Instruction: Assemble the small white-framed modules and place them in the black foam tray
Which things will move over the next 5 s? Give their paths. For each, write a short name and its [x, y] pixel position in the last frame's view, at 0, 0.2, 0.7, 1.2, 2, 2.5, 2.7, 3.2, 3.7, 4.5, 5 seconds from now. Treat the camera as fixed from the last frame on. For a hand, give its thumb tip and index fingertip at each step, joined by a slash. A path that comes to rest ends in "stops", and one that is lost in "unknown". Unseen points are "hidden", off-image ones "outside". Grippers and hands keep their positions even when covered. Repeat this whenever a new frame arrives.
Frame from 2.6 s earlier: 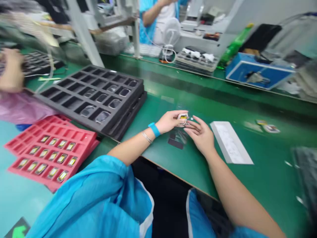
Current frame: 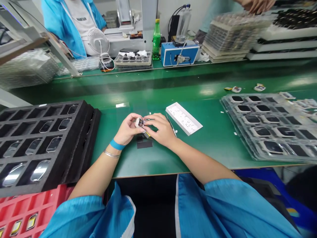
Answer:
white-framed module with yellow battery: [140, 123] [141, 123] [141, 124] [144, 123] [143, 122] [141, 124] [144, 129] [141, 124] [143, 125] [145, 129] [132, 124]
left hand: [146, 131]/[140, 119] [147, 132]/[139, 119] [148, 131]/[140, 119] [148, 131]/[144, 118] [145, 126]/[143, 116] [141, 125]/[142, 116] [144, 129]/[146, 121] [142, 127]/[142, 117] [144, 124]/[143, 118] [148, 129]/[149, 124] [136, 121]/[137, 118]
right hand: [145, 126]/[143, 126] [145, 126]/[143, 128] [146, 125]/[144, 128] [148, 126]/[148, 128] [155, 117]/[153, 120] [153, 116]/[152, 116] [144, 123]/[144, 124] [143, 134]/[141, 120] [149, 122]/[150, 119] [148, 123]/[144, 119] [146, 131]/[144, 123]

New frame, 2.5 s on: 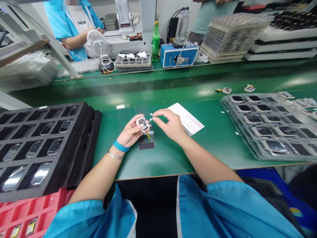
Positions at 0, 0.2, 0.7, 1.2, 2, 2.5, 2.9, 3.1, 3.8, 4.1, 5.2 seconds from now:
white-framed module with yellow battery: [143, 124] [147, 129] [143, 125] [146, 125] [148, 130] [135, 124] [138, 130] [137, 130] [138, 130] [142, 131] [142, 130]
left hand: [143, 126]/[143, 116] [146, 130]/[148, 122] [144, 127]/[144, 118] [146, 125]/[145, 119] [150, 129]/[151, 125] [138, 122]/[138, 119] [142, 127]/[141, 126] [142, 127]/[141, 125] [142, 128]/[140, 126] [146, 128]/[144, 127] [146, 127]/[144, 125]
right hand: [155, 116]/[154, 116] [146, 124]/[146, 125] [145, 135]/[142, 120] [151, 123]/[151, 119] [149, 123]/[146, 120] [147, 132]/[145, 123] [146, 136]/[144, 137] [144, 136]/[144, 136] [144, 131]/[147, 133] [143, 131]/[148, 129] [146, 129]/[145, 127]

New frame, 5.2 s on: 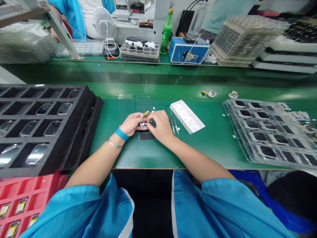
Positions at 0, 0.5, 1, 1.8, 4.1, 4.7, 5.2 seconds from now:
white-framed module with yellow battery: [144, 122] [148, 122] [146, 120] [148, 119] [23, 109] stops
white-framed module with yellow battery: [212, 94] [212, 94] [212, 94] [212, 94] [197, 75] [152, 118] [151, 116]
left hand: [148, 120]/[147, 118] [151, 123]/[152, 118] [145, 115]/[150, 113] [153, 120]/[152, 115] [121, 106]/[114, 89] [149, 119]/[154, 115] [154, 126]/[148, 112]
right hand: [148, 122]/[148, 120] [151, 116]/[151, 116] [148, 120]/[144, 119] [147, 122]/[145, 111] [186, 88]/[196, 67] [152, 124]/[153, 116] [154, 120]/[152, 122]

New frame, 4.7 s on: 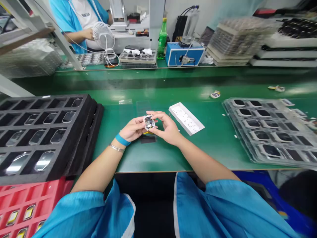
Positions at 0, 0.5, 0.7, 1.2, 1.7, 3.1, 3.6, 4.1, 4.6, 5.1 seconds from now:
white-framed module with yellow battery: [149, 122] [148, 120] [148, 120] [149, 120] [148, 119] [146, 121] [152, 125] [140, 121] stops
left hand: [147, 123]/[152, 118] [153, 129]/[147, 116] [153, 129]/[146, 116] [153, 127]/[148, 115] [150, 123]/[148, 113] [146, 121]/[147, 114] [153, 127]/[154, 119] [142, 118]/[142, 117] stops
right hand: [150, 128]/[151, 120] [152, 124]/[150, 125] [152, 123]/[150, 126] [154, 122]/[153, 125] [173, 111]/[171, 112] [156, 118]/[156, 113] [156, 119]/[151, 113] [148, 121]/[148, 119] [142, 133]/[142, 134] [144, 133]/[144, 134]

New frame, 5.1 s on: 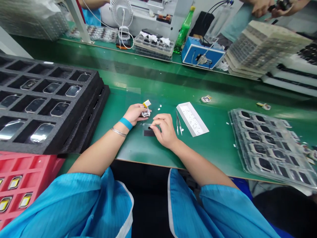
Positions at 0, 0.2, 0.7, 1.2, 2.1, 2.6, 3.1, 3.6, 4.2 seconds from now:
white-framed module with yellow battery: [146, 113] [150, 114] [155, 121] [154, 120] [157, 119] [155, 119] [156, 116] [158, 115] [109, 104]
left hand: [148, 110]/[148, 108] [152, 112]/[152, 108] [158, 117]/[158, 115] [157, 116]/[157, 114] [159, 121]/[159, 115] [159, 120]/[159, 116] [157, 114]/[160, 111] [162, 118]/[161, 112] [121, 112]/[115, 90]
right hand: [152, 124]/[151, 126] [158, 118]/[160, 120] [156, 119]/[159, 119] [156, 118]/[158, 118] [160, 113]/[161, 115] [158, 114]/[158, 114] [156, 118]/[154, 117] [155, 118]/[155, 108] [158, 115]/[158, 110]

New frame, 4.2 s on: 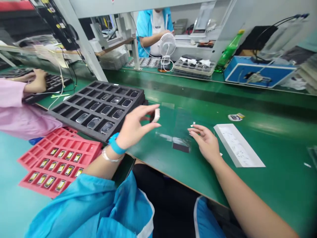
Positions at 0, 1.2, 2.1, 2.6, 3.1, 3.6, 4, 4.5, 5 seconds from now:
white-framed module with yellow battery: [157, 115] [125, 88] [123, 89] stops
white-framed module with yellow battery: [235, 118] [230, 116] [199, 107] [202, 131] [191, 134] [189, 127] [192, 129] [190, 129] [190, 129]
left hand: [161, 122]/[160, 105] [127, 91]/[122, 87] [125, 92]/[121, 88] [126, 90]/[121, 87] [198, 123]/[194, 129] [190, 131]/[194, 121] [195, 137]/[197, 123] [195, 138]/[189, 124] [195, 138]/[189, 125]
right hand: [191, 131]/[193, 126] [236, 109]/[237, 115] [196, 112]/[199, 100] [201, 134]/[205, 126] [193, 138]/[194, 133] [196, 134]/[191, 133] [194, 134]/[193, 133] [192, 134]/[189, 134] [191, 134]/[189, 135]

